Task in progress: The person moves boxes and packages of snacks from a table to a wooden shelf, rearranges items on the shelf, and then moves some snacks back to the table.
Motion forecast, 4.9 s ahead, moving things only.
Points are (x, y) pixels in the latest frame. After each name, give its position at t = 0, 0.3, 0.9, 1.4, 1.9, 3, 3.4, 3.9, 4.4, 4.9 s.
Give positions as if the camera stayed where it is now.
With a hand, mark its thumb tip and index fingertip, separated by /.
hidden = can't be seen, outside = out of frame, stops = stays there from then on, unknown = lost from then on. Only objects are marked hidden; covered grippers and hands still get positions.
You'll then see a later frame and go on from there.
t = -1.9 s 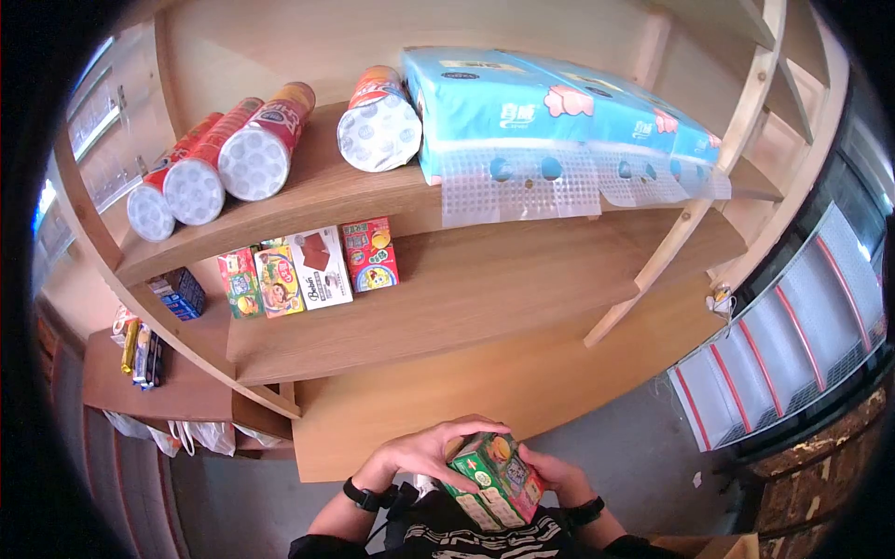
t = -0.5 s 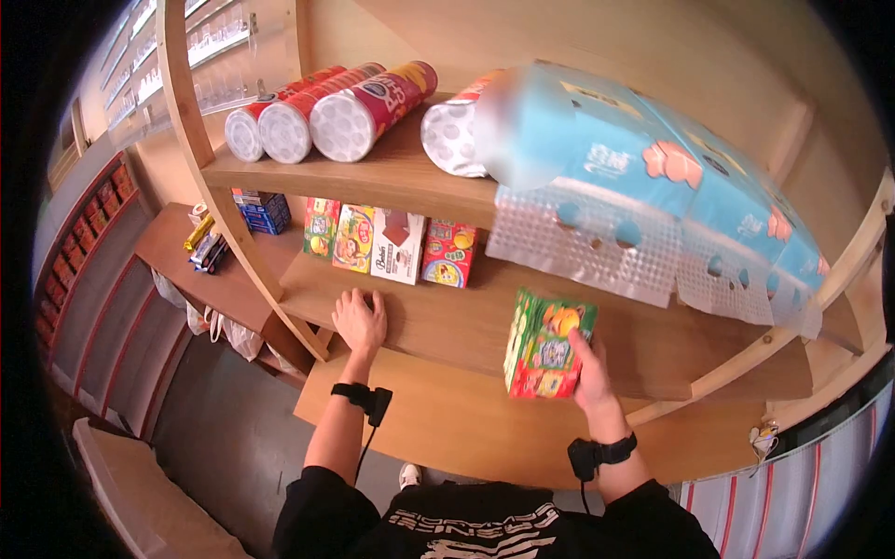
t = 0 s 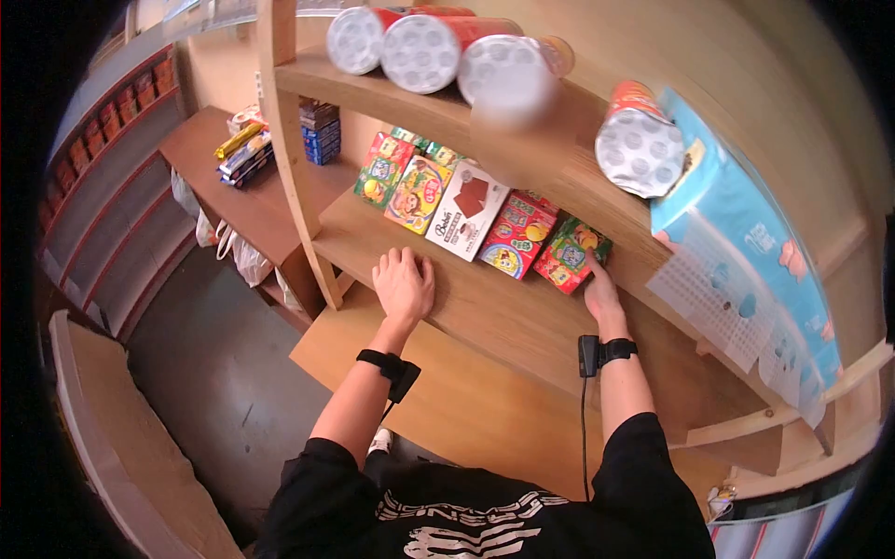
green and red snack boxes: (572, 253) (571, 256) (555, 262) stops
right hand: (591, 253)/(601, 239) (591, 254)/(594, 242) (578, 260)/(569, 257) (582, 260)/(575, 255) (559, 303)/(588, 290) (333, 232)/(343, 215) (352, 230)/(362, 219) (349, 235)/(356, 233) (358, 224)/(362, 230) (325, 197)/(322, 203)

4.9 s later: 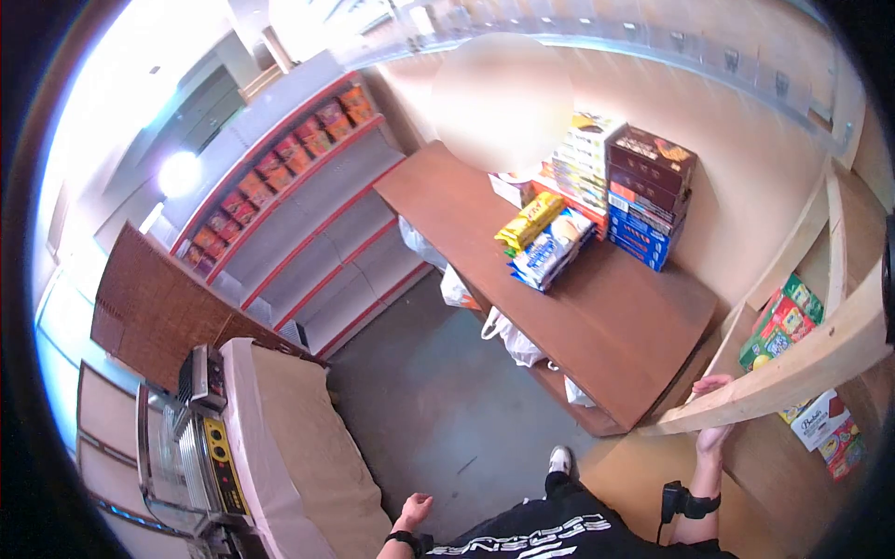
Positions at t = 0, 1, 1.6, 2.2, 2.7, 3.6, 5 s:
purple and white cookie box: (513, 186) (513, 186) (517, 174) (521, 173) (423, 181) outside hidden
left hand: (430, 497)/(426, 496) (451, 212)/(458, 214) (500, 167)/(504, 183) (512, 165)/(520, 176) (396, 186)/(413, 181) outside (802, 497)/(805, 482)
right hand: (729, 393)/(708, 380) (737, 391)/(722, 378) (749, 436)/(743, 415) (748, 438)/(745, 415) (729, 463)/(732, 454) outside unknown

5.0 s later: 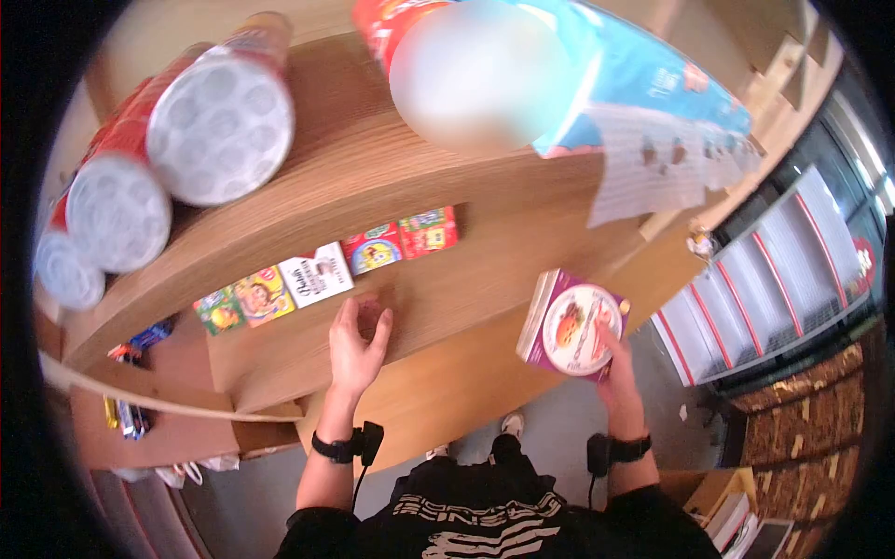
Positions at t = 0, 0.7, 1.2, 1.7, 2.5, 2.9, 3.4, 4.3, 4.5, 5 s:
purple and white cookie box: (575, 326) (469, 212) (478, 219) (481, 203) stops
left hand: (390, 317)/(378, 306) (375, 303)/(358, 303) (383, 303)/(359, 299) (372, 311)/(358, 312) outside outside outside (220, 554)/(220, 552) (164, 513)/(164, 509) (108, 433)/(116, 432)
right hand: (598, 325)/(589, 313) (523, 177)/(511, 169) (495, 186)/(486, 179) (519, 210)/(507, 200) (259, 421)/(252, 412) (184, 285)/(184, 293) (188, 319)/(190, 341) (173, 351)/(186, 374) (173, 353)/(188, 377) (192, 343)/(188, 353)

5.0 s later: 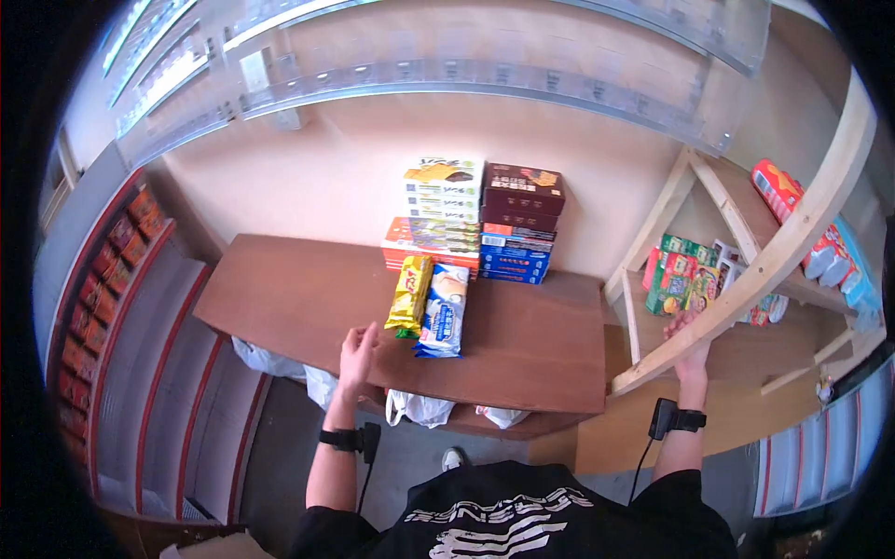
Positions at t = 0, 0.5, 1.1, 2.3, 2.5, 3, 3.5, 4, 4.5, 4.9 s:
white and yellow cracker boxes: (445, 177) (445, 177) (442, 182) (441, 186) (439, 187) (404, 209) (430, 325) (652, 485) outside outside
left hand: (373, 326)/(373, 330) (411, 279)/(412, 301) (422, 213)/(405, 176) (428, 220)/(420, 186) (427, 217)/(418, 185) (396, 241)/(377, 208) (421, 367)/(393, 323) (626, 517)/(635, 460) (678, 539)/(680, 528) outside/(686, 554)
right hand: (698, 313)/(682, 317) (736, 391)/(722, 389) (737, 456)/(725, 452) (712, 480)/(702, 477) (714, 484)/(705, 481) (713, 483)/(705, 482) (635, 441)/(618, 437) (686, 493)/(669, 472) outside/(687, 555) outside/(719, 549)

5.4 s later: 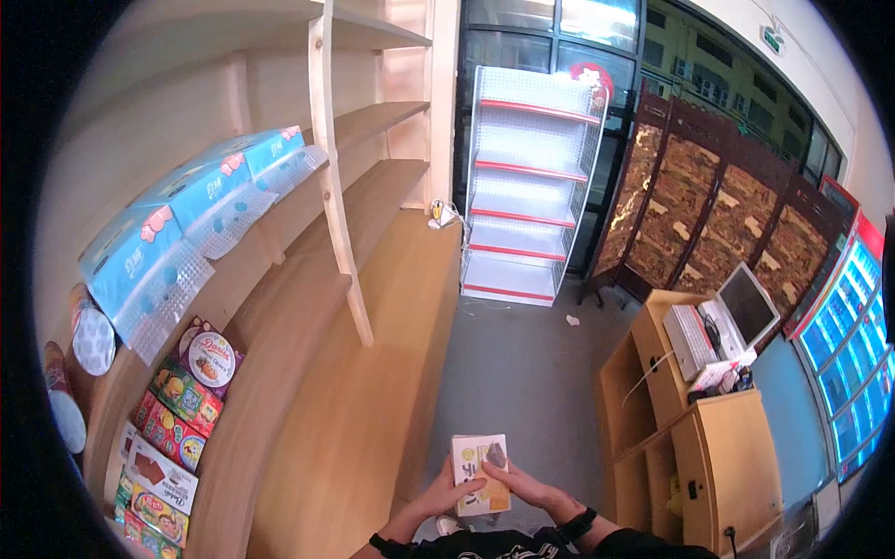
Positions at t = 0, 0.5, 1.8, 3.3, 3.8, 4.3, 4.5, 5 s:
white and yellow cracker boxes: (481, 474) (443, 449) (407, 313) (280, 295) (251, 324) stops
left hand: (482, 481)/(467, 453) (441, 446)/(429, 430) (293, 347)/(278, 347) (261, 378)/(251, 386) (258, 369)/(254, 388) stops
right hand: (485, 462)/(486, 450) (441, 436)/(436, 427) (418, 318)/(403, 312) (288, 294)/(277, 298) (240, 296)/(233, 299) (246, 313)/(236, 308) (246, 313)/(235, 312) (237, 298)/(233, 310)

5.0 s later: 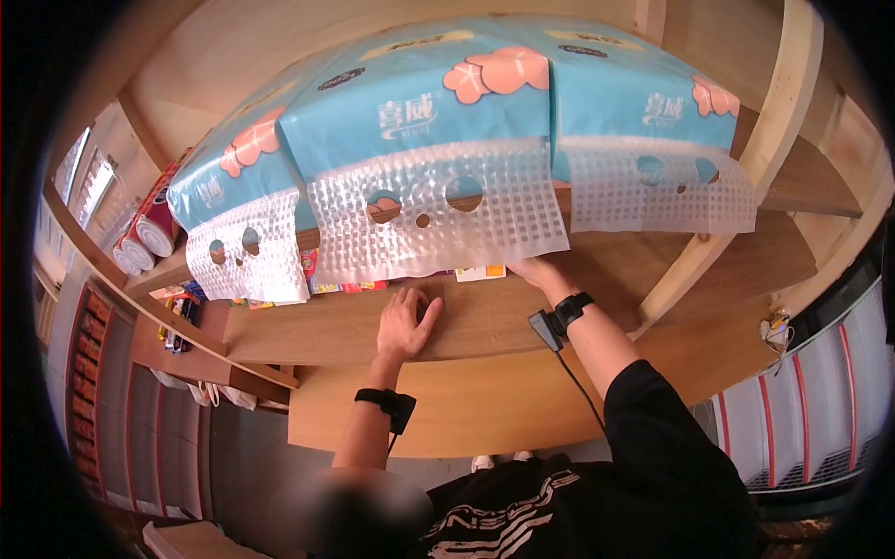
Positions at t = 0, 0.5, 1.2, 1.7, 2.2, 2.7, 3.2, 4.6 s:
white and yellow cracker boxes: (480, 273) (472, 251) stops
left hand: (439, 302)/(422, 306) (440, 305)/(421, 307) (384, 398)/(382, 401) outside outside outside outside (247, 527)/(250, 528)
right hand: (483, 232)/(480, 230) (499, 292)/(523, 256) (498, 305)/(523, 259) (509, 311)/(522, 287) (296, 409)/(298, 403) (205, 342)/(207, 337) (214, 306)/(211, 311) (212, 307)/(215, 320)

